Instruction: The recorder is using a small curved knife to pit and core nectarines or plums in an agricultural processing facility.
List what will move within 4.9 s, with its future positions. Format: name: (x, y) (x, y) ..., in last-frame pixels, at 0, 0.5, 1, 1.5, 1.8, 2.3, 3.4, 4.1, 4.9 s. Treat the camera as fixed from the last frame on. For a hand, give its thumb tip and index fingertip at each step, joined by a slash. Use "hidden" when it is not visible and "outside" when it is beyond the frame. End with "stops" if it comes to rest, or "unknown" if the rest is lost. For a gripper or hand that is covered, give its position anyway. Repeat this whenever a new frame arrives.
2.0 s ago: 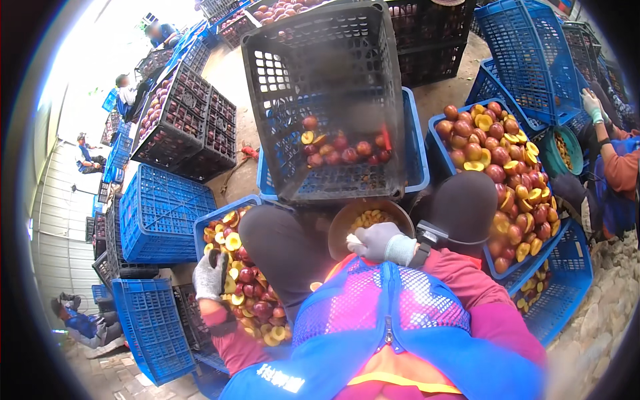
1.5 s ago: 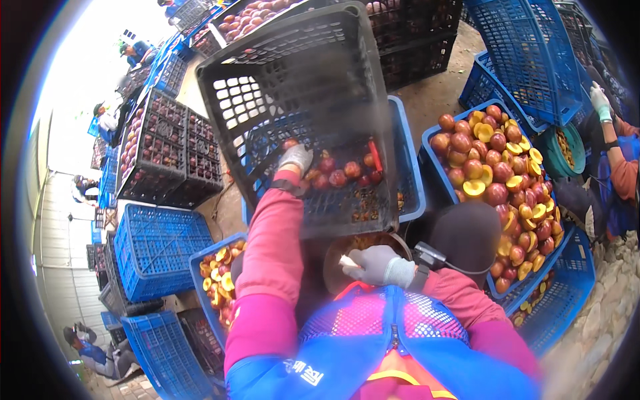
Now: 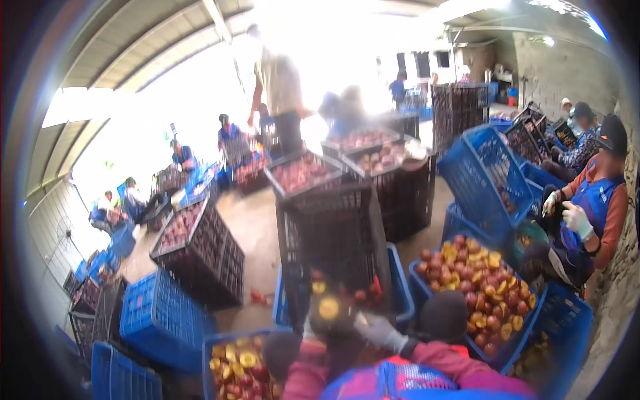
small pitting knife with pale handle: (360, 319) (354, 323) (354, 334) (366, 341) (364, 345) (368, 321) (364, 321) (365, 328) (367, 331)
cut plum halves: (328, 308) (347, 319) (349, 326) hidden hidden hidden hidden hidden hidden
cut plum halves: hidden hidden hidden hidden hidden (340, 278) (358, 311) (261, 335) hidden
left hand: (321, 296)/(332, 291) (346, 317)/(353, 314) (337, 306)/(351, 315) (335, 271)/(335, 276) (348, 287)/(339, 286) (345, 272)/(346, 275) (354, 304)/(360, 302) (265, 332)/(259, 329) (342, 293)/(335, 290)
right hand: (357, 320)/(358, 321) (352, 329)/(360, 330) (353, 334)/(359, 342) (362, 342)/(367, 346) (364, 347)/(369, 349) (366, 326)/(368, 325) (361, 316)/(361, 332) (366, 334)/(364, 340) (365, 332)/(370, 338)

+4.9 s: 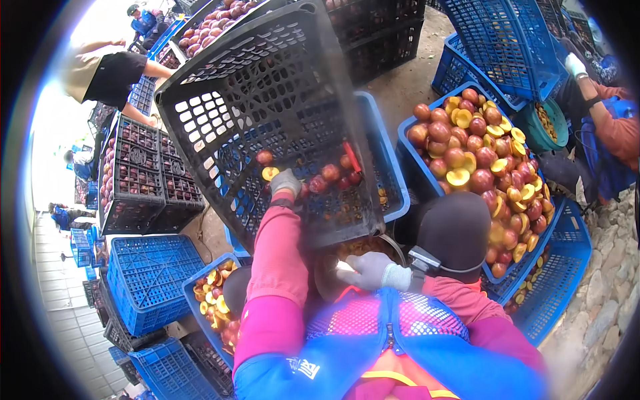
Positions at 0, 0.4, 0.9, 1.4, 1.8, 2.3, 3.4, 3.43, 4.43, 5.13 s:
small pitting knife with pale handle: (344, 267) (330, 230) (312, 258) (344, 299) (333, 260) hidden (333, 283) (334, 282) (356, 326) (345, 312)
cut plum halves: hidden (281, 184) (296, 253) (324, 269) (295, 184) hidden hidden hidden hidden hidden
cut plum halves: (270, 174) (270, 174) (270, 174) (270, 174) (270, 174) hidden (318, 272) (319, 272) (337, 338) (288, 303)
left hand: (301, 181)/(292, 176) (276, 185)/(280, 173) (277, 246)/(301, 235) (334, 264)/(329, 246) (294, 166)/(296, 164) (269, 153)/(258, 153) (313, 274)/(318, 252) (313, 275)/(319, 254) (328, 339)/(341, 306) (268, 296)/(293, 274)
right hand: (340, 276)/(349, 272) (328, 242)/(329, 232) (310, 268)/(327, 259) (335, 285)/(339, 308) (332, 268)/(338, 284) unknown

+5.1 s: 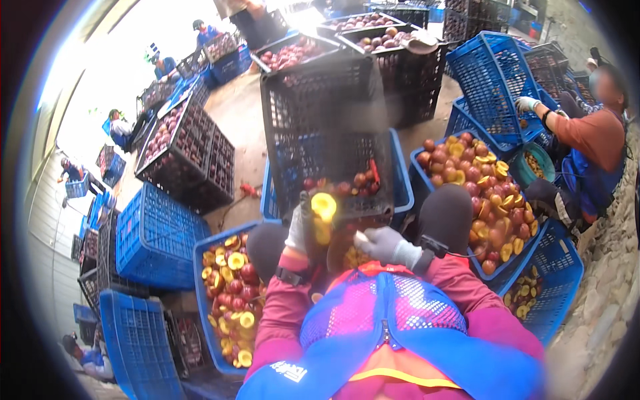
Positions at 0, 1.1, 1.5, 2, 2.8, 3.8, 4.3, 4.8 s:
small pitting knife with pale handle: (360, 237) (354, 218) (355, 224) (356, 200) (364, 199) (359, 237) (355, 225) (359, 185)
cut plum halves: hidden hidden hidden (323, 157) (351, 192) hidden hidden hidden
left hand: (312, 196)/(330, 196) (247, 232)/(233, 225) (322, 170)/(313, 171) (320, 154)/(324, 155) (356, 194)/(356, 182) (305, 165)/(300, 159) (318, 183)/(312, 177) (332, 167)/(350, 168)
right hand: (354, 237)/(361, 242) (352, 219)/(356, 225) (351, 223)/(354, 226) (356, 202)/(354, 206) (354, 197)/(362, 207) (357, 240)/(363, 242) (356, 227)/(359, 227) (356, 187)/(363, 187)

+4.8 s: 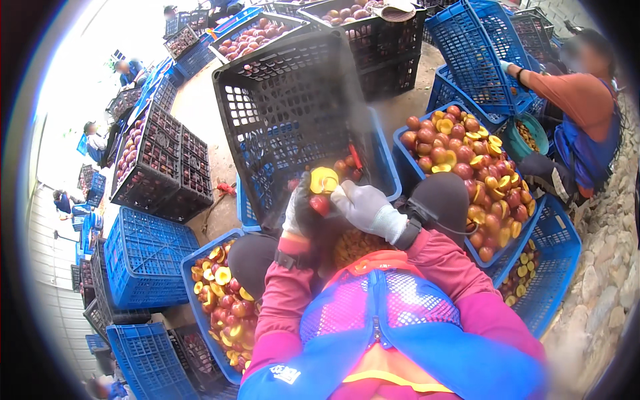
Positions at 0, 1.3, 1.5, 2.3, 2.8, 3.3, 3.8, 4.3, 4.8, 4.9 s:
small pitting knife with pale handle: (339, 192) (350, 256) (350, 254) (353, 228) (353, 226) (353, 225) (353, 226) (354, 225) (356, 219) (357, 206)
cut plum halves: (323, 184) (290, 226) hidden hidden hidden hidden hidden hidden hidden hidden
cut plum halves: hidden hidden hidden hidden hidden hidden hidden hidden (354, 170) (342, 164)
left hand: (305, 174)/(326, 173) (269, 217)/(289, 218) (231, 257)/(223, 254) (343, 170)/(336, 160) (362, 177)/(355, 174) (358, 178)/(355, 176) (363, 174)/(357, 171) (362, 182)/(361, 182) (349, 170)/(354, 168) (333, 159)/(344, 155)
right hand: (336, 196)/(344, 194) (347, 263)/(353, 264) (351, 259)/(357, 256) (347, 234)/(353, 235) (348, 230)/(354, 229) (347, 229)/(355, 231) (347, 229)/(355, 230) (347, 232)/(354, 232) (349, 226)/(353, 225) (352, 209)/(353, 212)

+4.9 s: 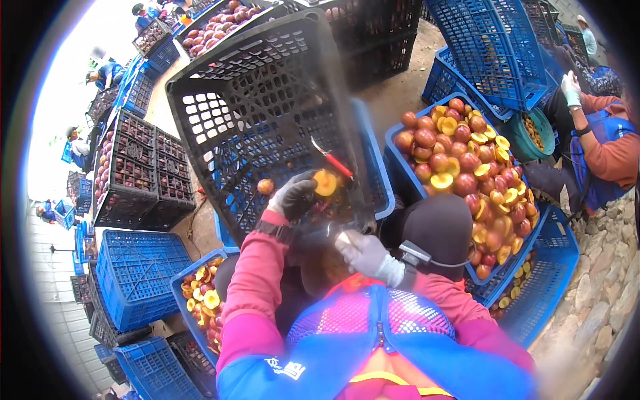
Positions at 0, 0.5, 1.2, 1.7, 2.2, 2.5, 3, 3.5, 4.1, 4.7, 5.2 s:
small pitting knife with pale handle: (343, 239) (325, 245) (310, 269) hidden hidden hidden (329, 286) (343, 270) (344, 248) (325, 246) (326, 278)
cut plum halves: (325, 183) (306, 237) (296, 258) (299, 262) (310, 269) (262, 256) hidden hidden hidden hidden hidden
cut plum halves: hidden hidden hidden hidden hidden hidden hidden hidden (326, 167) (314, 233) (313, 261)
left hand: (313, 180)/(327, 171) (298, 230)/(315, 221) (282, 247)/(302, 235) (275, 241)/(302, 244) (291, 239)/(314, 252) (233, 241)/(255, 241) (209, 292)/(197, 277) (337, 183)/(334, 178) (326, 166)/(330, 167) (315, 230)/(313, 216) (309, 233)/(322, 243)
right hand: (337, 245)/(339, 243) (321, 251)/(331, 246) (308, 275)/(321, 267) (305, 277)/(315, 270) (307, 276)/(313, 284) (311, 294)/(318, 300) (327, 295)/(335, 283) (339, 279)/(350, 272) (342, 259)/(349, 250) (321, 252)/(331, 247) (316, 272)/(318, 279)

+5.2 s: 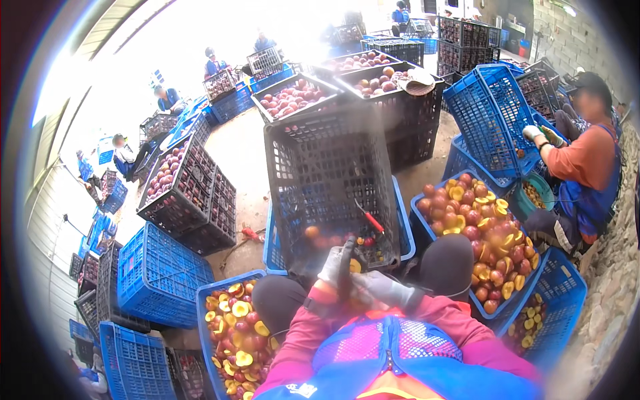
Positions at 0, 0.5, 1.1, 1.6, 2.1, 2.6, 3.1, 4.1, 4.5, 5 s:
small pitting knife with pale handle: (360, 285) (368, 295) (368, 288) (371, 247) (366, 266) (364, 278) (361, 296) hidden hidden hidden
red-handled curved knife: (372, 220) (372, 220) (372, 220) (372, 220) (372, 220) (372, 220) (372, 220) (368, 215) (344, 207) (318, 223)
cut plum halves: (354, 266) hidden hidden (355, 245) (357, 262) (353, 262) (269, 263) (290, 243) (256, 267) hidden
left hand: (355, 242)/(362, 255) (341, 219)/(339, 214) (374, 232)/(368, 231) (348, 235)/(361, 234) (351, 252)/(359, 250) (353, 265)/(352, 250) (251, 257)/(269, 250) (284, 246)/(285, 233) (247, 263)/(248, 255) (247, 353)/(238, 351)
right hand: (354, 276)/(353, 287) (368, 297)/(378, 301) (367, 290)/(373, 290) (369, 248)/(374, 250) (363, 263)/(365, 279) (367, 263)/(358, 285) (361, 300)/(366, 296) (363, 223)/(372, 215) (343, 213)/(349, 212) (316, 229)/(318, 234)

